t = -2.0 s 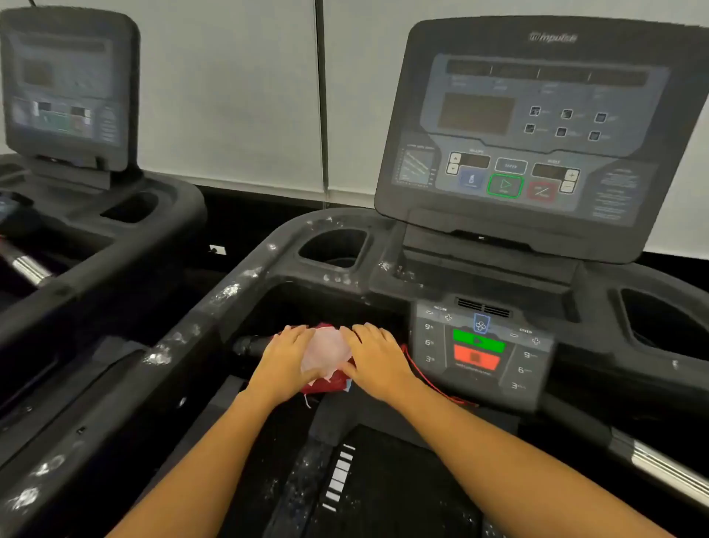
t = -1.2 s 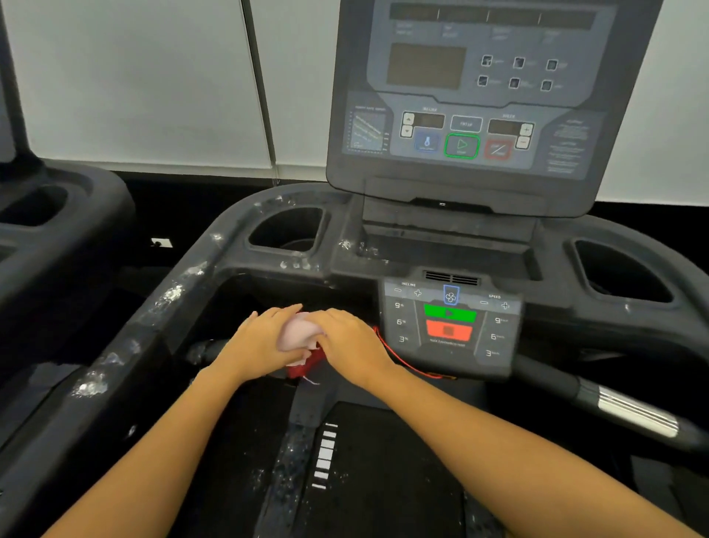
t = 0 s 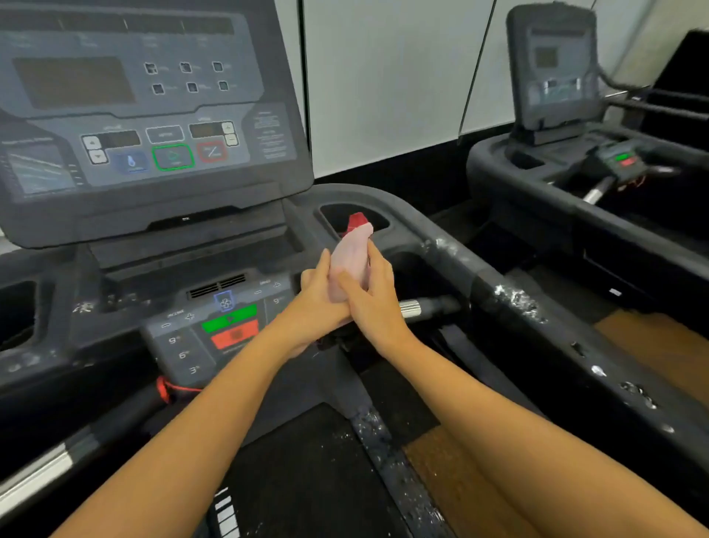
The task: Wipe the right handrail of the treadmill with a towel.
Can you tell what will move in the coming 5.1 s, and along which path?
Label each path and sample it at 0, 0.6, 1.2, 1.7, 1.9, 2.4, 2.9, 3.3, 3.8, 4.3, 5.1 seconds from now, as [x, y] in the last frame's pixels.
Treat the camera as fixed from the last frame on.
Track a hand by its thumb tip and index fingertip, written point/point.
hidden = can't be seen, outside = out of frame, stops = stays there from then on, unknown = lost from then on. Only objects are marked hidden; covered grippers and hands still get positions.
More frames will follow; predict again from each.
multicolored patchwork towel: [351, 261] [462, 281] [467, 271] [468, 280] [465, 276] [471, 280] [449, 264] [450, 263] [454, 271] [456, 272] [460, 271]
left hand: [371, 302]/[332, 245] [426, 275]/[416, 257] [402, 294]/[396, 289] [399, 293]/[393, 294] [398, 292]/[392, 298] [398, 292]/[386, 309] [399, 292]/[387, 309] [400, 291]/[388, 307] [400, 291]/[388, 307] [400, 290]/[388, 305] [401, 290]/[388, 299]
right hand: [333, 267]/[361, 234] [458, 267]/[488, 234] [472, 256]/[477, 233] [444, 260]/[467, 248] [440, 259]/[461, 242] [451, 262]/[462, 248] [427, 256]/[430, 232] [429, 250]/[437, 229] [434, 260]/[438, 238] [433, 265]/[441, 238] [429, 269]/[454, 237]

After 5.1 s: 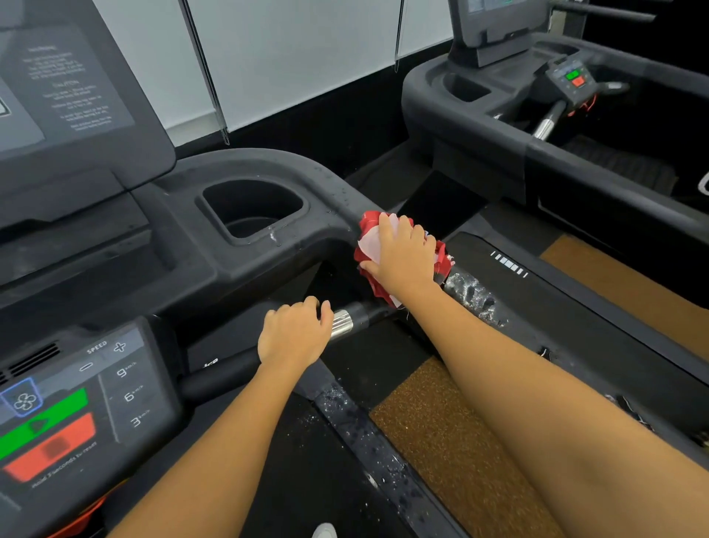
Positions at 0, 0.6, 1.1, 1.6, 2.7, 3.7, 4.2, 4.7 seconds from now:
multicolored patchwork towel: [399, 256] [388, 244] [398, 246] [377, 231] [429, 264] [440, 276] [446, 281] [456, 287]
left hand: [323, 299]/[311, 311] [324, 300]/[312, 307] [325, 300]/[314, 286] [391, 228]/[391, 227] [440, 292]/[451, 262] [457, 301]/[467, 278] [472, 310]/[480, 288] [486, 319]/[485, 309]
right hand: [360, 260]/[387, 212] [357, 235]/[377, 206] [374, 225]/[395, 216] [406, 205]/[362, 223] [506, 258]/[487, 279] [519, 246]/[491, 268] [531, 246]/[503, 267] [541, 246]/[504, 260]

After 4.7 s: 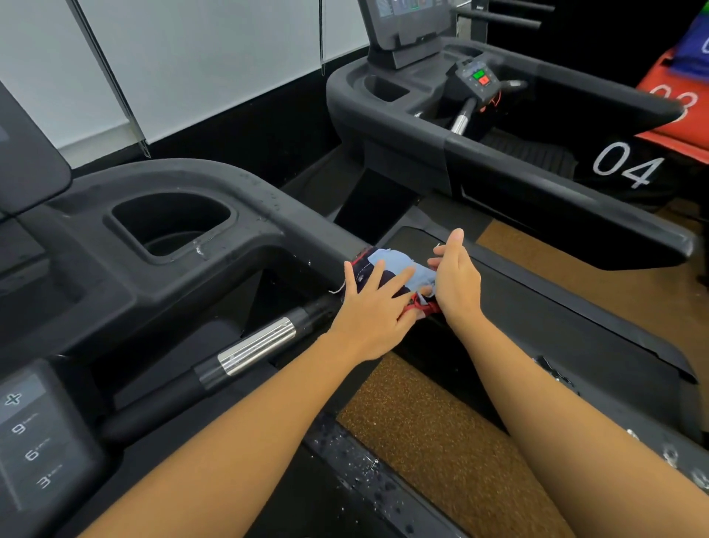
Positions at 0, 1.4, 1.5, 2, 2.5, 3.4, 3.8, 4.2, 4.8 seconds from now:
multicolored patchwork towel: [390, 280] [417, 304] [407, 298] [398, 300] [399, 300] [385, 281] [396, 289] [420, 300] [438, 314]
left hand: [420, 306]/[420, 296] [318, 293]/[317, 290] [319, 295]/[318, 290] [314, 303]/[318, 292] [315, 301]/[319, 290] [315, 301]/[320, 290] [315, 302]/[319, 291] [316, 302]/[318, 291] [362, 309]/[365, 277]
right hand: [460, 231]/[432, 248] [387, 321]/[399, 275] [375, 307]/[389, 263] [390, 332]/[369, 281] [386, 321]/[371, 278] [352, 270]/[379, 250] [368, 279]/[395, 264] [391, 280]/[415, 270] [406, 310]/[432, 283]

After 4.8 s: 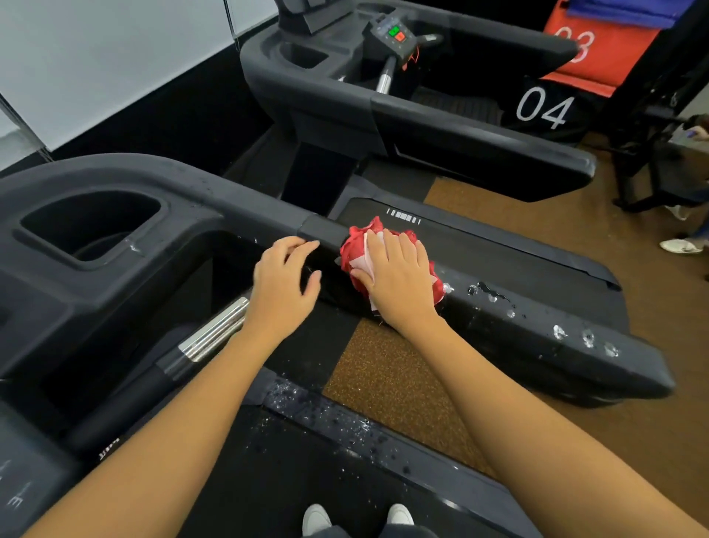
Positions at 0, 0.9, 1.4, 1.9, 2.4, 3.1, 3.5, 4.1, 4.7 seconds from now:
multicolored patchwork towel: [387, 264] [413, 275] [431, 277] [450, 262] [430, 269] [463, 287] [453, 287] [450, 292] [447, 295]
left hand: [315, 273]/[312, 242] [351, 287]/[357, 238] [365, 271]/[358, 234] [481, 248]/[459, 226] [469, 269]/[458, 262] [502, 300]/[499, 275] [483, 295]/[477, 266] [479, 311]/[480, 284] [472, 321]/[476, 285]
right hand: [357, 266]/[377, 237] [383, 285]/[402, 245] [408, 266]/[416, 241] [507, 226]/[418, 238] [557, 270]/[538, 304] [551, 275]/[541, 310] [553, 272]/[545, 317] [553, 273]/[546, 318] [554, 273]/[554, 321]

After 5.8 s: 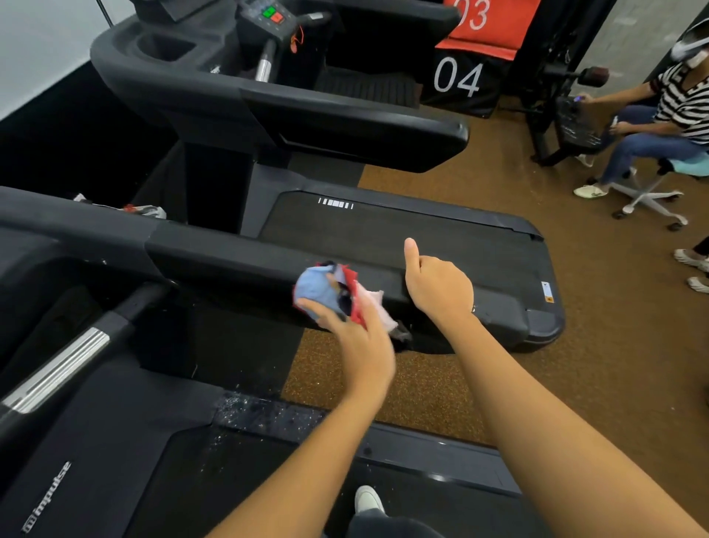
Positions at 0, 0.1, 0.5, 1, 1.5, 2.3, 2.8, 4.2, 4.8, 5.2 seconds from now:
multicolored patchwork towel: [343, 300] [375, 310] [394, 276] [427, 275] [488, 265] [483, 311] [454, 305] [481, 308] [417, 273] [343, 273]
left hand: [361, 290]/[300, 293] [387, 300]/[331, 296] [402, 266]/[421, 258] [424, 266]/[438, 274] [424, 263]/[429, 247] [386, 318]/[375, 255] [388, 316]/[375, 253] [387, 317]/[374, 254] [399, 295]/[380, 239] [364, 259]/[321, 228]
right hand: [409, 240]/[420, 288] [413, 237]/[419, 286] [415, 218]/[375, 235] [466, 231]/[412, 240] [483, 246]/[494, 215] [441, 317]/[450, 285] [417, 323]/[416, 287] [441, 290]/[445, 276] [433, 248]/[395, 255] [368, 245]/[322, 245]

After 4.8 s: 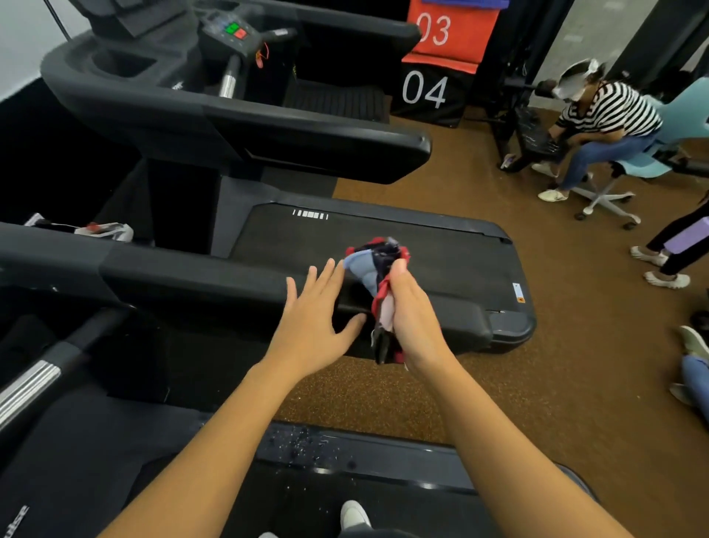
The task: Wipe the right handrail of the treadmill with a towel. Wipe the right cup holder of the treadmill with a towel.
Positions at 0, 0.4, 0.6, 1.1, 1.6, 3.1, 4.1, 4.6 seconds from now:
multicolored patchwork towel: [380, 286] [305, 290] [257, 289] [80, 347] [27, 316] [116, 261] outside outside
left hand: [365, 308]/[344, 253] [322, 276]/[282, 245] [267, 274]/[225, 236] [69, 316]/[22, 299] outside [149, 234]/[146, 228] outside outside
right hand: [393, 261]/[358, 268] [328, 262]/[283, 262] [282, 269]/[236, 273] [114, 307]/[107, 291] [147, 239]/[138, 236] [161, 202]/[157, 233] outside outside

